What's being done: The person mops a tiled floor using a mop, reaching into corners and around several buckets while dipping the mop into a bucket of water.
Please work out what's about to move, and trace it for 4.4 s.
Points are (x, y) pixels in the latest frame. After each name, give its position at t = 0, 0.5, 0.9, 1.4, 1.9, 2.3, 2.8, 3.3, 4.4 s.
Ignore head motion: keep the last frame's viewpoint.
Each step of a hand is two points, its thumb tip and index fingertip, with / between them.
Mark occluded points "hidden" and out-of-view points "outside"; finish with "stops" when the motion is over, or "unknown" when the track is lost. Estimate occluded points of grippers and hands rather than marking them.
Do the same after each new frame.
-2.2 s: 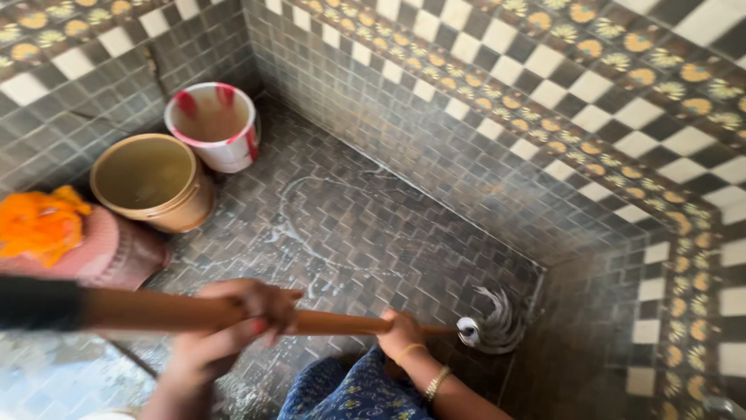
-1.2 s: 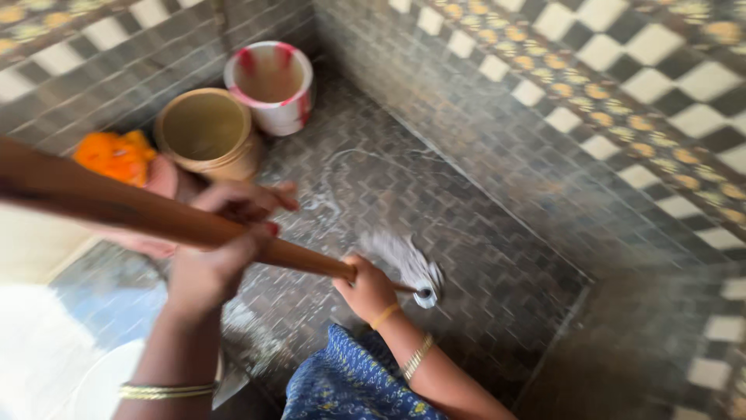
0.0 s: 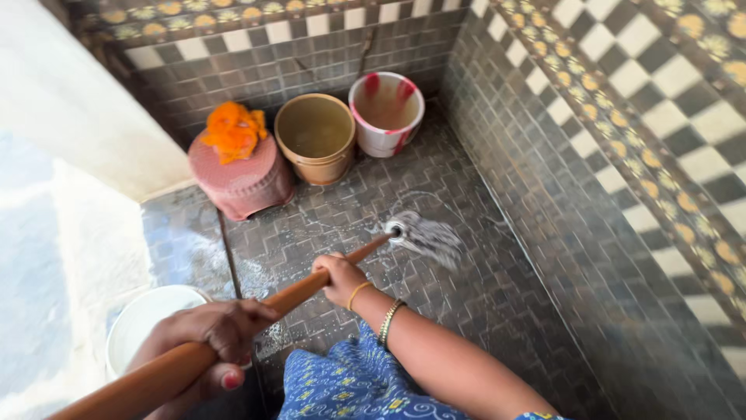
orange-handled string mop: (303, 291) (401, 267) (476, 273) (391, 210) (281, 257) (356, 207) (453, 145) (446, 127) (440, 364)
left hand: (237, 386)/(225, 372) (352, 291)/(336, 294) (491, 246)/(482, 252) (385, 191)/(372, 197) (242, 324)/(246, 333) (335, 228)/(332, 211) (472, 147)/(467, 140) (492, 105)/(472, 105) outside
right hand: (324, 282)/(319, 274) (397, 283)/(395, 270) (479, 296)/(483, 292) (402, 225)/(402, 220) (292, 262)/(286, 253) (371, 223)/(366, 214) (443, 170)/(446, 159) (437, 151)/(434, 144) (387, 319)/(379, 321)

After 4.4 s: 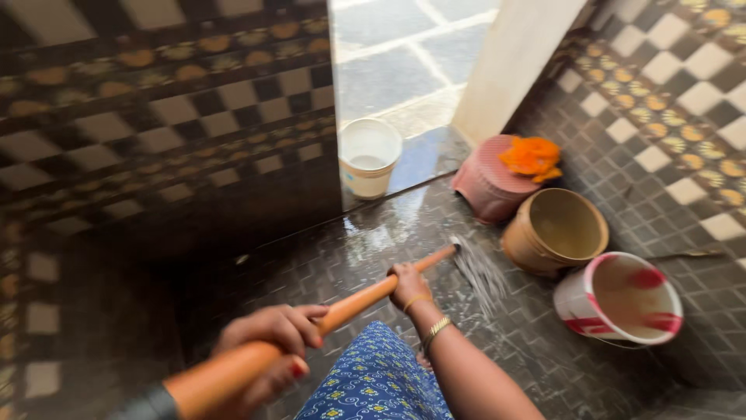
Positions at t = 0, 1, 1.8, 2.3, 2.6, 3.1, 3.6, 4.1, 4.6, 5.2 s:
orange-handled string mop: (371, 295) (346, 377) outside outside (416, 418) outside outside outside outside outside
left hand: (302, 359)/(295, 358) (239, 383)/(248, 376) outside outside outside outside outside outside outside outside
right hand: (392, 283)/(389, 277) (388, 383)/(390, 370) outside/(270, 409) (432, 391)/(430, 374) (439, 367)/(423, 361) outside outside (421, 374)/(417, 344) (327, 386)/(315, 372) outside

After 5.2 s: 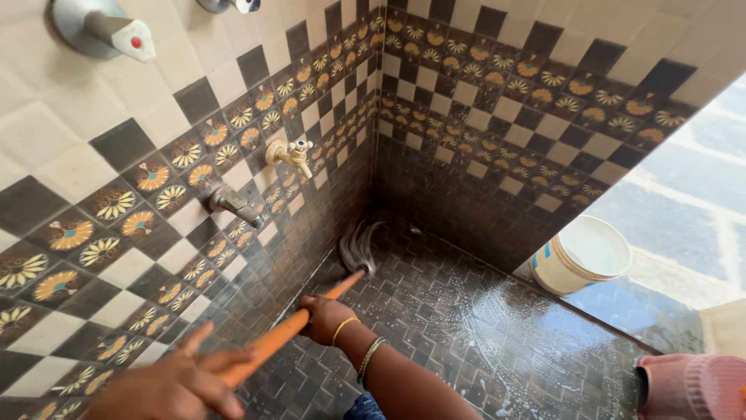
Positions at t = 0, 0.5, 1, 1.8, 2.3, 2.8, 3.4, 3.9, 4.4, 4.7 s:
orange-handled string mop: (291, 325) (405, 337) (419, 358) (257, 357) (338, 300) (407, 322) (420, 337) (312, 307) (330, 317) (429, 356)
left hand: (240, 419)/(246, 417) (345, 351)/(338, 347) (367, 360)/(369, 357) outside (325, 362)/(312, 350) (360, 345)/(356, 337) (377, 346)/(370, 343) (284, 387)/(262, 386) (253, 376)/(239, 376) (371, 393)/(367, 374)
right hand: (298, 333)/(298, 309) (424, 340)/(423, 334) (446, 364)/(445, 359) (257, 355)/(257, 340) (353, 285)/(346, 276) (426, 328)/(426, 319) (440, 346)/(440, 339) (314, 300)/(317, 275) (334, 319)/(337, 301) (431, 362)/(444, 349)

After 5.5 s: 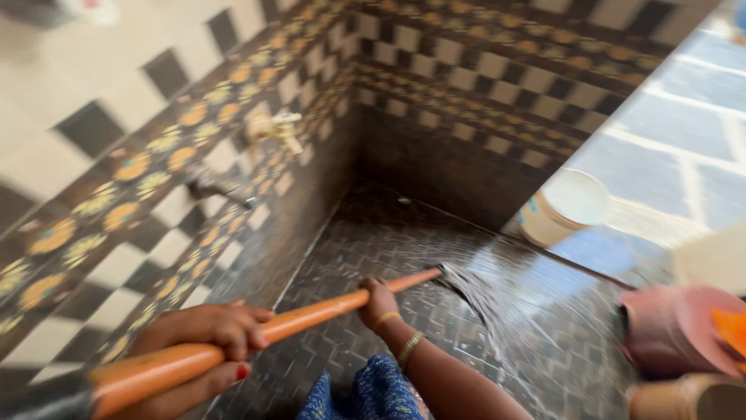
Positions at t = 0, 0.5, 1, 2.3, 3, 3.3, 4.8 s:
orange-handled string mop: (343, 303) (228, 321) (382, 334) (231, 326) (414, 332) (391, 302) (502, 244)
left hand: (245, 377)/(231, 369) outside (304, 332)/(305, 330) (140, 409)/(144, 408) (356, 327)/(349, 324) (308, 278)/(301, 269) (472, 224)/(470, 220)
right hand: (360, 301)/(360, 285) (236, 327)/(243, 304) (405, 339)/(408, 332) (247, 325)/(248, 307) (446, 338)/(440, 330) (436, 321)/(434, 309) (502, 264)/(503, 255)

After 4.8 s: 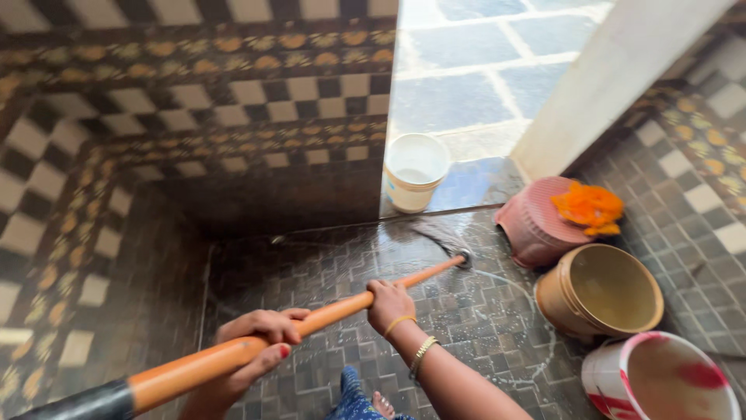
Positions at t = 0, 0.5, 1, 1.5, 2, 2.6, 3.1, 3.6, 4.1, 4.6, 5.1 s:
orange-handled string mop: (347, 306) (363, 254) (312, 171) (395, 254) (369, 288) (274, 211) (305, 374) (281, 329) (204, 192) (253, 269) (279, 302)
left hand: (283, 349)/(278, 347) (294, 270)/(286, 273) (220, 114)/(229, 123) (339, 205)/(350, 203) (299, 217)/(307, 210) (153, 194)/(148, 182) (176, 330)/(182, 320) (147, 255)/(148, 252) (69, 134)/(64, 131) (138, 161)/(156, 170) (230, 194)/(234, 198)
right hand: (371, 301)/(368, 291) (377, 257)/(374, 252) (323, 198)/(327, 191) (412, 292)/(420, 285) (396, 339)/(405, 331) (298, 232)/(311, 224) (334, 385)/(351, 385) (329, 365)/(336, 357) (234, 219)/(243, 210) (282, 309)/(294, 314) (297, 360)/(307, 362)

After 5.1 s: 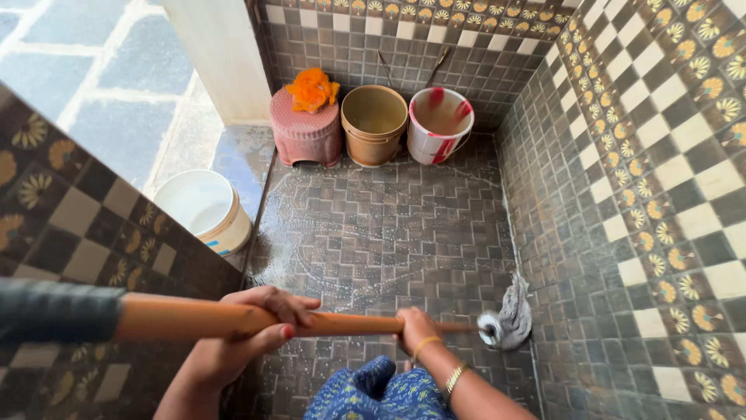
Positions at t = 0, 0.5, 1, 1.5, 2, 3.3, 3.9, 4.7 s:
orange-handled string mop: (371, 324) (308, 233) (289, 207) (391, 179) (372, 147) (460, 103) (480, 77) (465, 76)
left hand: (292, 329)/(294, 328) (257, 297)/(263, 303) (211, 265)/(216, 256) (361, 180)/(353, 168) (291, 53)/(306, 51) (470, 97)/(468, 81) outside (451, 1)/(442, 20)
right hand: (396, 334)/(400, 324) (315, 226)/(309, 221) (293, 225)/(294, 212) (397, 205)/(402, 192) (384, 195)/(393, 190) (449, 135)/(451, 126) (458, 126)/(458, 125) (448, 113)/(448, 114)

